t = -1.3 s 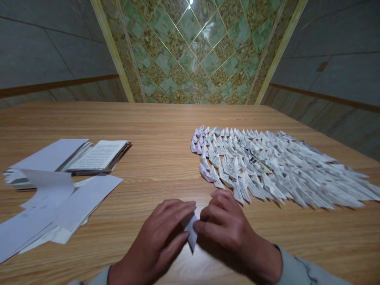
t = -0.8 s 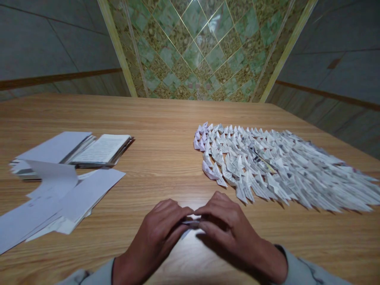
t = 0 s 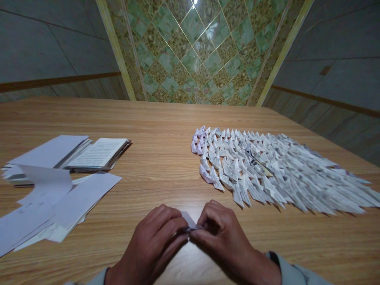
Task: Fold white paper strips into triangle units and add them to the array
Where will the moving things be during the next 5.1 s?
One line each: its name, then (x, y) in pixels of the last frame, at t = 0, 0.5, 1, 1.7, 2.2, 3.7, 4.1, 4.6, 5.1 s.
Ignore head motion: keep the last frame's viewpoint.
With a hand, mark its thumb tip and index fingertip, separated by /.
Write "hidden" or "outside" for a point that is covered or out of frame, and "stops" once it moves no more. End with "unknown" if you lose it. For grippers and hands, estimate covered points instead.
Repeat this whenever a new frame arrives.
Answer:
small white folded paper: (190, 224) (190, 224) (194, 221) (194, 220) (193, 213) (191, 209) (190, 207) (189, 216) (189, 220)
left hand: (186, 232)/(187, 234) (184, 228)/(187, 232) (184, 226)/(188, 229) (191, 233)/(190, 242) (191, 228)/(187, 238) (189, 221)/(188, 226) (186, 220)/(187, 224) (184, 240)/(192, 233) (178, 249)/(193, 239)
right hand: (196, 229)/(202, 235) (194, 226)/(202, 232) (207, 215)/(200, 208) (208, 214)/(201, 217) (208, 226)/(200, 231) (199, 219)/(194, 221) (195, 226)/(193, 221) (198, 223)/(199, 224) (194, 217)/(197, 219)

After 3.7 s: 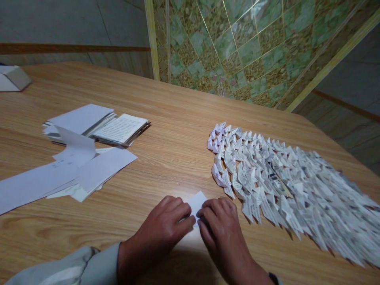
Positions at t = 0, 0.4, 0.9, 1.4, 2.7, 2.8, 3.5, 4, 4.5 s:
small white folded paper: (197, 207) (197, 206) (194, 213) (192, 216) (195, 215) (196, 215) (193, 217) (195, 221) (195, 222)
left hand: (194, 219)/(191, 223) (191, 218)/(190, 221) (185, 235)/(195, 231) (178, 240)/(194, 236) (187, 236)/(197, 236) (190, 237)/(198, 237) (191, 248)/(202, 242) (196, 250)/(204, 247) (196, 250)/(205, 249)
right hand: (202, 218)/(198, 220) (198, 224)/(198, 220) (201, 222)/(202, 224) (198, 214)/(201, 218) (206, 216)/(207, 211) (206, 216)/(207, 212) (203, 218)/(202, 211) (203, 216)/(202, 218) (204, 213)/(205, 222)

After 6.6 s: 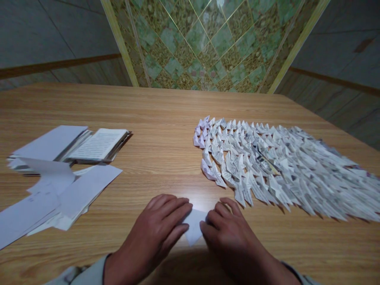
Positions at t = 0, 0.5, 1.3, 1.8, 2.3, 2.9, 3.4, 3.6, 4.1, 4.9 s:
small white folded paper: (195, 224) (195, 227) (193, 219) (191, 217) (190, 218) (193, 214) (199, 219) (195, 225) (192, 224) (199, 210)
left hand: (183, 221)/(191, 210) (190, 223)/(186, 225) (188, 228)/(183, 231) (183, 225)/(182, 231) (181, 220)/(178, 225) (189, 221)/(189, 227) (194, 221)/(197, 226) (193, 222)/(196, 228) (181, 213)/(186, 222) (188, 223)/(195, 227)
right hand: (202, 225)/(206, 232) (201, 227)/(199, 217) (197, 217)/(201, 225) (197, 218)/(200, 225) (199, 217)/(201, 218) (192, 225)/(199, 225) (197, 219)/(198, 223) (194, 221)/(202, 228) (201, 221)/(208, 226) (202, 212)/(206, 216)

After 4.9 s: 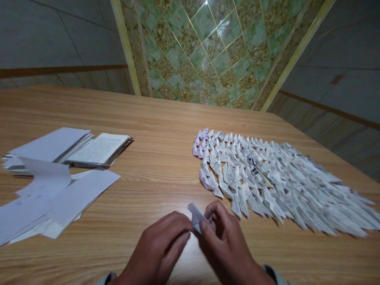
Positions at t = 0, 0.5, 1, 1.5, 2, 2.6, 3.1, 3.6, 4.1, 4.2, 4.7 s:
small white folded paper: (198, 219) (192, 240) (190, 238) (193, 236) (194, 225) (194, 228) (200, 235) (199, 235) (193, 232) (192, 238) (190, 253)
left hand: (187, 233)/(194, 237) (194, 235)/(193, 239) (195, 242)/(193, 244) (196, 244)/(193, 248) (188, 237)/(193, 240) (188, 233)/(196, 217) (187, 235)/(197, 216) (188, 234)/(197, 214) (186, 228)/(189, 214) (183, 228)/(189, 226) (185, 242)/(189, 251)
right hand: (201, 221)/(204, 226) (197, 231)/(193, 236) (195, 233)/(194, 238) (194, 236)/(196, 238) (203, 233)/(199, 230) (202, 231)/(196, 228) (199, 230)/(197, 221) (194, 229)/(194, 222) (200, 230)/(198, 233) (200, 235)/(196, 238) (198, 235)/(195, 234)

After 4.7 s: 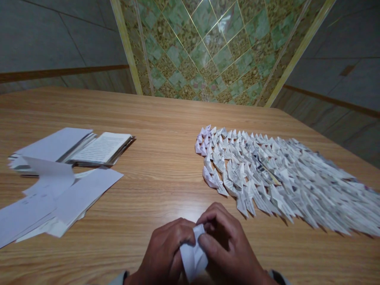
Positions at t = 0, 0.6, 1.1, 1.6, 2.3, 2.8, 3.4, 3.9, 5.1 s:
small white folded paper: (194, 253) (197, 240) (202, 238) (202, 246) (199, 220) (199, 220) (199, 223) (198, 248) (202, 236)
left hand: (189, 241)/(193, 251) (198, 232)/(197, 234) (200, 227)/(198, 237) (197, 227)/(196, 244) (195, 224)/(182, 224) (196, 225)/(191, 228) (198, 234)/(195, 231) (187, 236)/(196, 238) (192, 232)/(193, 232)
right hand: (203, 234)/(200, 233) (206, 227)/(208, 234) (207, 222)/(210, 236) (201, 225)/(204, 238) (209, 214)/(209, 211) (195, 226)/(201, 234) (198, 229)/(200, 234) (209, 225)/(206, 233) (210, 221)/(197, 246)

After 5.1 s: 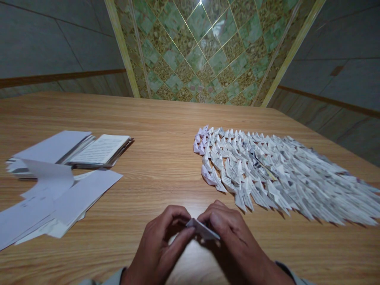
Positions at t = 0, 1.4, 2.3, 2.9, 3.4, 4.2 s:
small white folded paper: (202, 230) (195, 217) (200, 241) (192, 229) (190, 224) (192, 221)
left hand: (192, 227)/(192, 227) (191, 218)/(192, 234) (198, 223)/(194, 234) (190, 219)/(184, 229) (186, 227)/(187, 230) (184, 220)/(184, 224)
right hand: (209, 214)/(197, 240) (199, 220)/(204, 236) (196, 227)/(203, 241) (198, 226)/(192, 231) (194, 232)/(196, 233) (201, 217)/(199, 225)

